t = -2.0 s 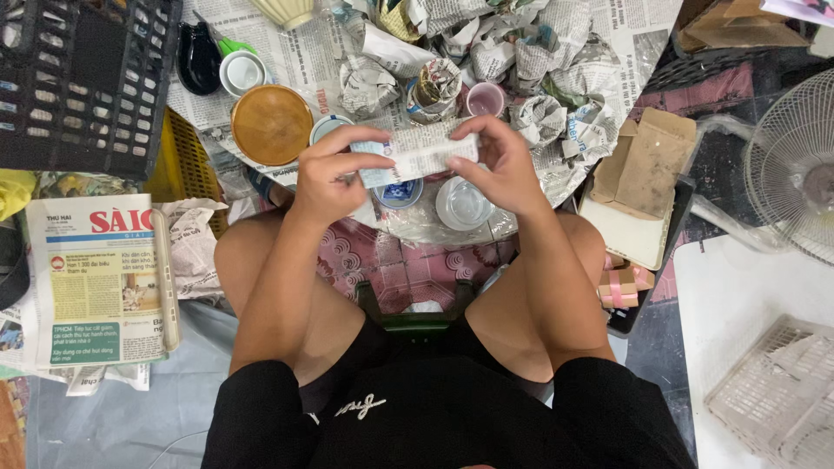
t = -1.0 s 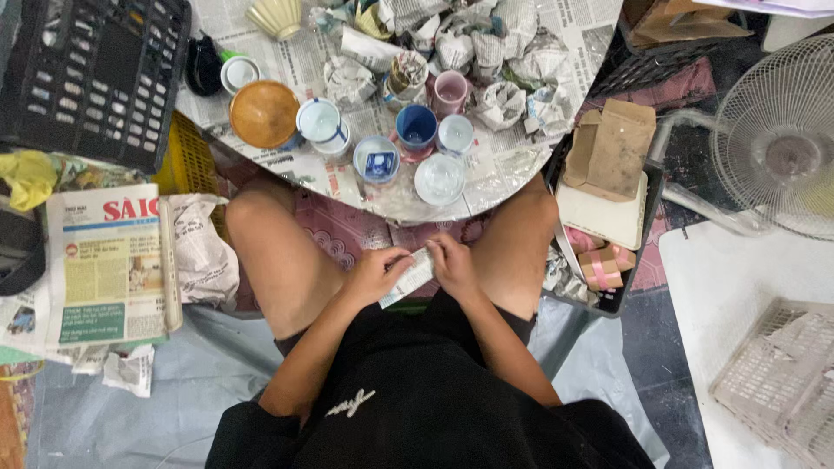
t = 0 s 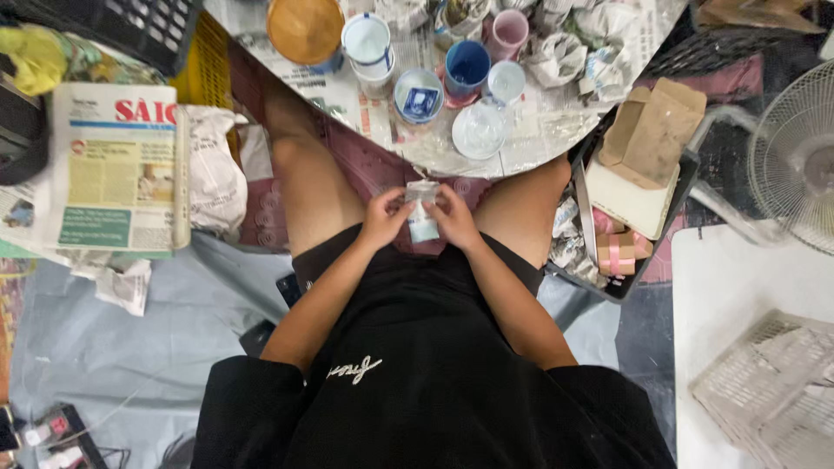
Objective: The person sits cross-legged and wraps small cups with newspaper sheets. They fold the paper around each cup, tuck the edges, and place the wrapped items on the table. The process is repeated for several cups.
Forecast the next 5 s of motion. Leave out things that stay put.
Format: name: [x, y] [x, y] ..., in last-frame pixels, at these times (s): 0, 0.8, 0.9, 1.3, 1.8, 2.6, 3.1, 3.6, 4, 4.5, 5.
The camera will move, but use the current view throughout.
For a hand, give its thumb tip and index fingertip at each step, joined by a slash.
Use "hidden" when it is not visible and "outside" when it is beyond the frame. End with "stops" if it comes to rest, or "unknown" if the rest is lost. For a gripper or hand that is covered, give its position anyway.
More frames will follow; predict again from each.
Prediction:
newspaper piece with pale blue print: [422, 212] [421, 207] [421, 208] [418, 202] [422, 201] [419, 198] [419, 199] [415, 204] [326, 205] hidden hidden
left hand: [415, 203]/[414, 192] [410, 193]/[417, 186] [412, 194]/[417, 189] [413, 196]/[413, 184] [414, 202]/[417, 189] [403, 201]/[414, 193] [414, 198]/[417, 188] [413, 203]/[414, 194] [317, 212]/[303, 203] outside [447, 203]/[451, 165]
right hand: [424, 203]/[424, 193] [426, 203]/[422, 196] [425, 202]/[422, 195] [423, 205]/[420, 198] [427, 201]/[424, 192] [427, 200]/[420, 193] [424, 199]/[422, 196] [431, 198]/[426, 190] [404, 234]/[410, 191] [387, 270]/[383, 226] [461, 226]/[462, 199]

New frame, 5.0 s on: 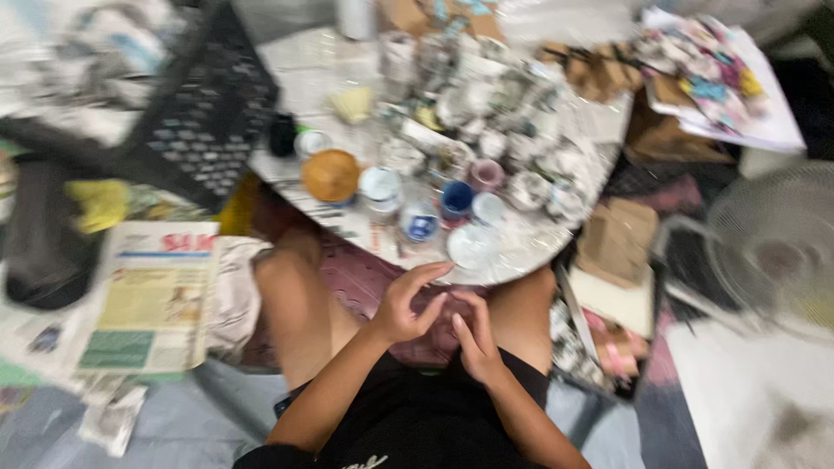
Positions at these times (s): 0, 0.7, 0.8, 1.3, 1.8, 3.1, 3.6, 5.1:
newspaper wrapping sheet with blue lettering: [526, 190] [526, 190] [526, 190] [543, 191] [544, 197] [410, 300] [402, 304] [412, 316]
left hand: [443, 297]/[444, 268] [469, 319]/[474, 297] [468, 320]/[472, 297] [459, 312]/[462, 295] [459, 313]/[464, 301] [388, 286]/[420, 289] [379, 292]/[407, 286] [386, 290]/[416, 289]
right hand: [456, 318]/[456, 295] [534, 260]/[534, 248] [538, 245]/[537, 234] [527, 223]/[526, 214] [530, 222]/[529, 213] [422, 333]/[421, 333] [427, 320]/[424, 306] [411, 330]/[414, 319]

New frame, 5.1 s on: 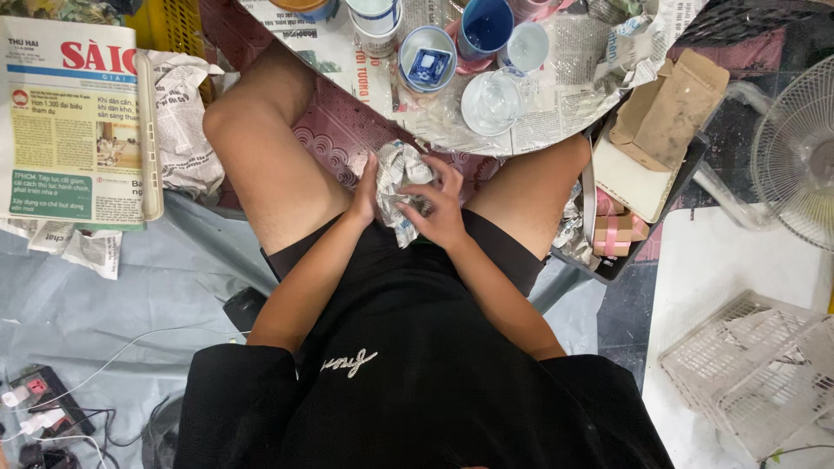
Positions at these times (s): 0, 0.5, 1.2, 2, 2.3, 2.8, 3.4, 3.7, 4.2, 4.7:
newspaper wrapping sheet with blue lettering: [401, 189] [398, 192] [401, 188] [397, 191] [397, 193] [405, 195] [433, 198] [429, 205] [411, 195] [401, 175]
small tan cup with white interior: hidden hidden [407, 220] [570, 95] [568, 89] stops
left hand: [369, 152]/[406, 153] [375, 151]/[404, 162] [381, 154]/[400, 165] [377, 150]/[397, 157] [377, 153]/[396, 158] [377, 152]/[411, 159] [409, 175]/[406, 142] [410, 197]/[422, 167] [374, 148]/[381, 150] [365, 145]/[368, 150]
right hand: [400, 206]/[404, 193] [396, 213]/[399, 200] [417, 234]/[424, 225] [547, 120]/[555, 114] [542, 115]/[551, 110] [463, 197]/[487, 144] [450, 181]/[451, 162] [445, 178]/[447, 164] [437, 213]/[452, 152] [454, 168]/[451, 163]

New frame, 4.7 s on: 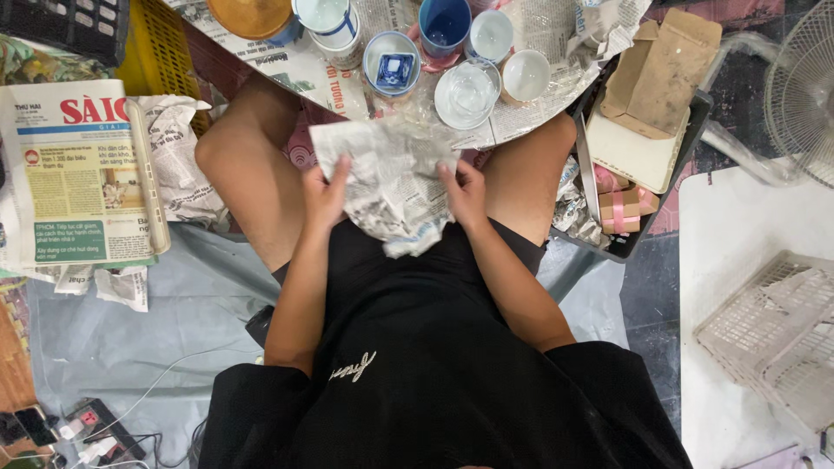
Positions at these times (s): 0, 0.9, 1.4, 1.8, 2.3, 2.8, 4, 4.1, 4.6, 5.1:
newspaper wrapping sheet with blue lettering: [388, 182] [399, 195] [397, 199] [391, 192] [401, 185] [406, 201] [404, 214] [402, 179] [409, 174] [413, 178]
left hand: [347, 159]/[352, 163] [362, 182]/[348, 154] [352, 181]/[348, 178] [298, 158]/[339, 152] [345, 161]/[341, 148] [399, 175]/[397, 161] [403, 210]/[401, 201] [387, 181]/[386, 176] [387, 174]/[389, 170] [388, 178]/[388, 169]
right hand: [440, 168]/[437, 165] [443, 175]/[448, 157] [446, 176]/[447, 172] [455, 165]/[444, 167] [450, 164]/[470, 137] [436, 175]/[437, 165] [454, 175]/[448, 157] [463, 184]/[453, 150] [426, 181]/[427, 182] [430, 174]/[429, 164]

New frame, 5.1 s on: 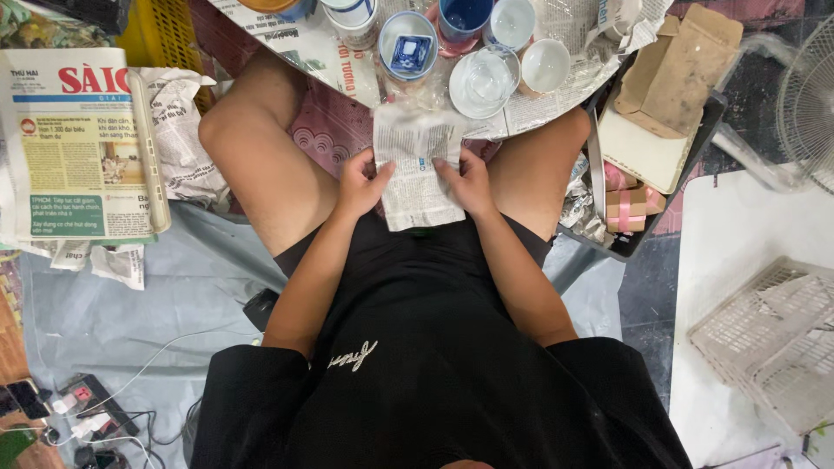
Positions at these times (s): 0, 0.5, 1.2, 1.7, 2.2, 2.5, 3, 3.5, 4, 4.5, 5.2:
newspaper wrapping sheet with blue lettering: [418, 167] [423, 190] [419, 179] [415, 170] [416, 162] [416, 162] [416, 169] [417, 168] [424, 168] [420, 186] [418, 170]
left hand: [393, 166]/[394, 156] [387, 169]/[394, 170] [374, 150]/[385, 141] [386, 155]/[387, 154] [385, 159]/[386, 157] [387, 165]/[386, 152] [387, 172]/[393, 155] [376, 167]/[390, 170] [379, 181]/[401, 177] [413, 181]/[411, 171] [416, 180]/[417, 171]
right hand: [436, 163]/[435, 153] [439, 176]/[441, 164] [440, 162]/[449, 137] [436, 162]/[434, 161] [438, 159]/[435, 155] [439, 159]/[436, 154] [444, 168]/[435, 151] [451, 163]/[439, 160] [441, 159]/[445, 139] [428, 171]/[431, 150] [424, 175]/[425, 157]

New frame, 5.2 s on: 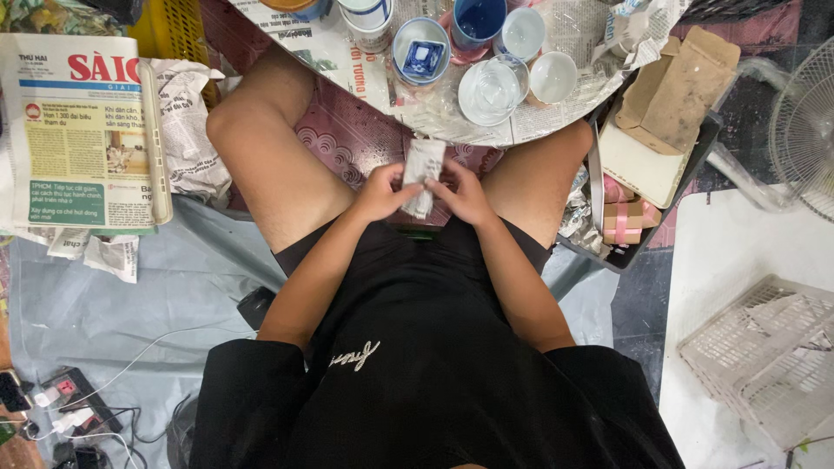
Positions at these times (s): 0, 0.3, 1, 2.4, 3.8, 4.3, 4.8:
newspaper wrapping sheet with blue lettering: [422, 177] [422, 175] [419, 190] [415, 179] [411, 186] outside hidden
left hand: [420, 187]/[422, 178] [415, 183]/[411, 179] [400, 179]/[414, 180] [396, 176]/[409, 177] [404, 190]/[403, 180] outside outside
right hand: [429, 182]/[430, 165] [431, 179]/[435, 179] [444, 172]/[431, 170] [437, 178]/[423, 166] [425, 185]/[423, 179] [388, 230]/[378, 191] [408, 195]/[398, 167]

